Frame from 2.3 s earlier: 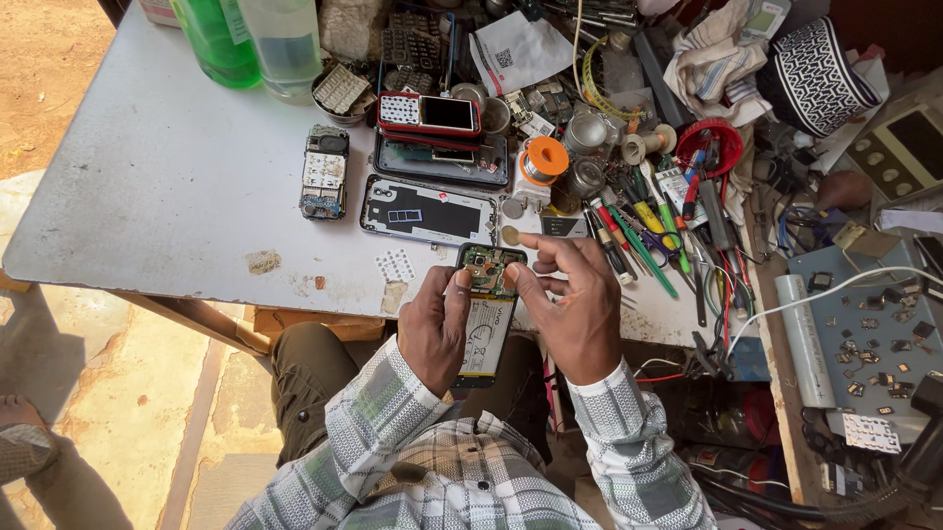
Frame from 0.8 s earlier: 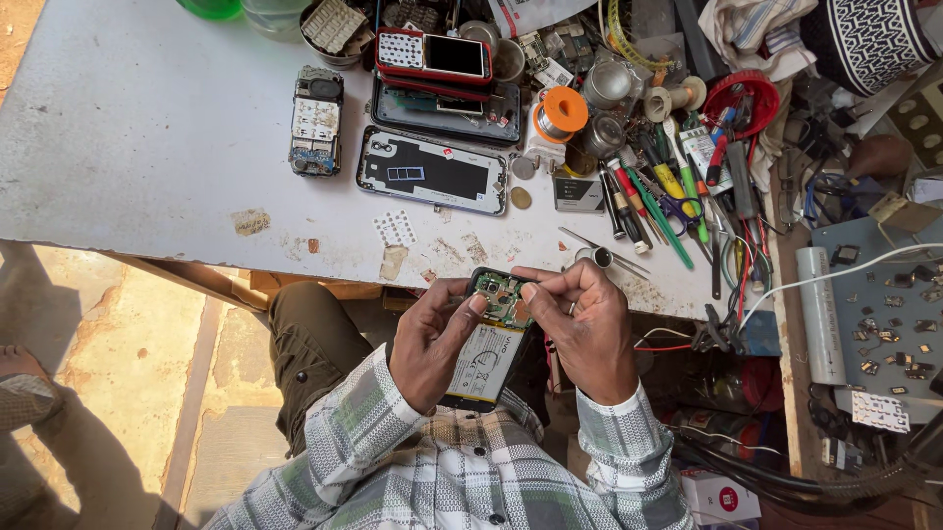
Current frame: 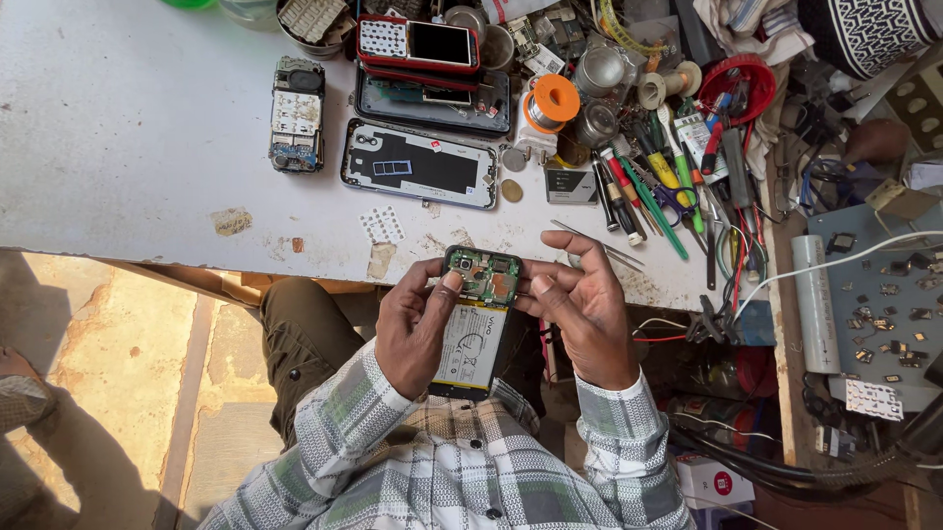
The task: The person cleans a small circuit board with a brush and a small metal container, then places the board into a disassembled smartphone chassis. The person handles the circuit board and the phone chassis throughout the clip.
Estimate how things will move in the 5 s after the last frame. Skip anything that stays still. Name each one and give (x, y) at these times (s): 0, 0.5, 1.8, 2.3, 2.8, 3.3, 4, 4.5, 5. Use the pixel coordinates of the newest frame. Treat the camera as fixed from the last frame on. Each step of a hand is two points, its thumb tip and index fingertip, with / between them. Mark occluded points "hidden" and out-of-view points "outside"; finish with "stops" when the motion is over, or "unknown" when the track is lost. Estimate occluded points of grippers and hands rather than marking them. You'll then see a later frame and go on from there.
open smartphone chassis with green circuit board: (471, 321) (468, 312) (472, 303) (473, 299) (466, 290) (469, 284) stops
left hand: (453, 279)/(467, 268) (452, 276)/(458, 266) (459, 270)/(461, 258) (460, 263)/(463, 253) (444, 254)/(455, 242) stops
right hand: (540, 276)/(546, 237) (503, 287)/(520, 233) (491, 254)/(491, 240) (482, 254)/(483, 234) (501, 245)/(496, 214) (480, 279)/(517, 203) (467, 265)/(497, 209) (464, 267)/(504, 204) (466, 279)/(518, 207)

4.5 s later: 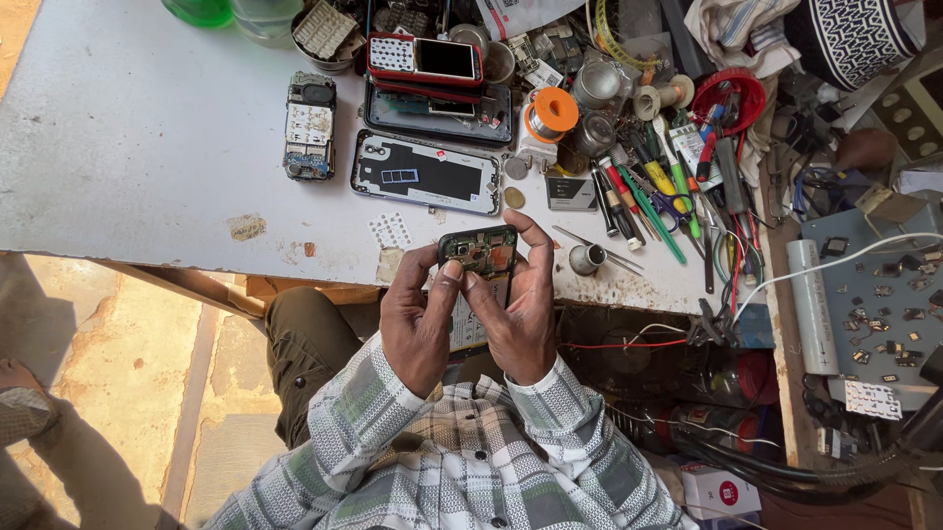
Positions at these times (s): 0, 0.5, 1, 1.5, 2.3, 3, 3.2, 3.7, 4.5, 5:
open smartphone chassis with green circuit board: (474, 293) (476, 291) (477, 291) (472, 291) (490, 288) (494, 287) (495, 286) (496, 286) (488, 270) (491, 271)
left hand: (451, 270)/(460, 250) (454, 265)/(462, 248) (453, 269)/(460, 251) (448, 267)/(458, 249) (461, 277)/(473, 241) (463, 277)/(471, 240) (465, 276)/(470, 239) (464, 274)/(470, 239) (458, 253)/(464, 224) (458, 257)/(467, 226)
right hand: (467, 273)/(506, 212) (470, 285)/(520, 215) (471, 275)/(515, 218) (468, 273)/(516, 217) (486, 286)/(548, 232) (488, 279)/(543, 235) (488, 276)/(541, 241) (488, 274)/(543, 235) (483, 283)/(484, 252) (485, 284)/(479, 245)

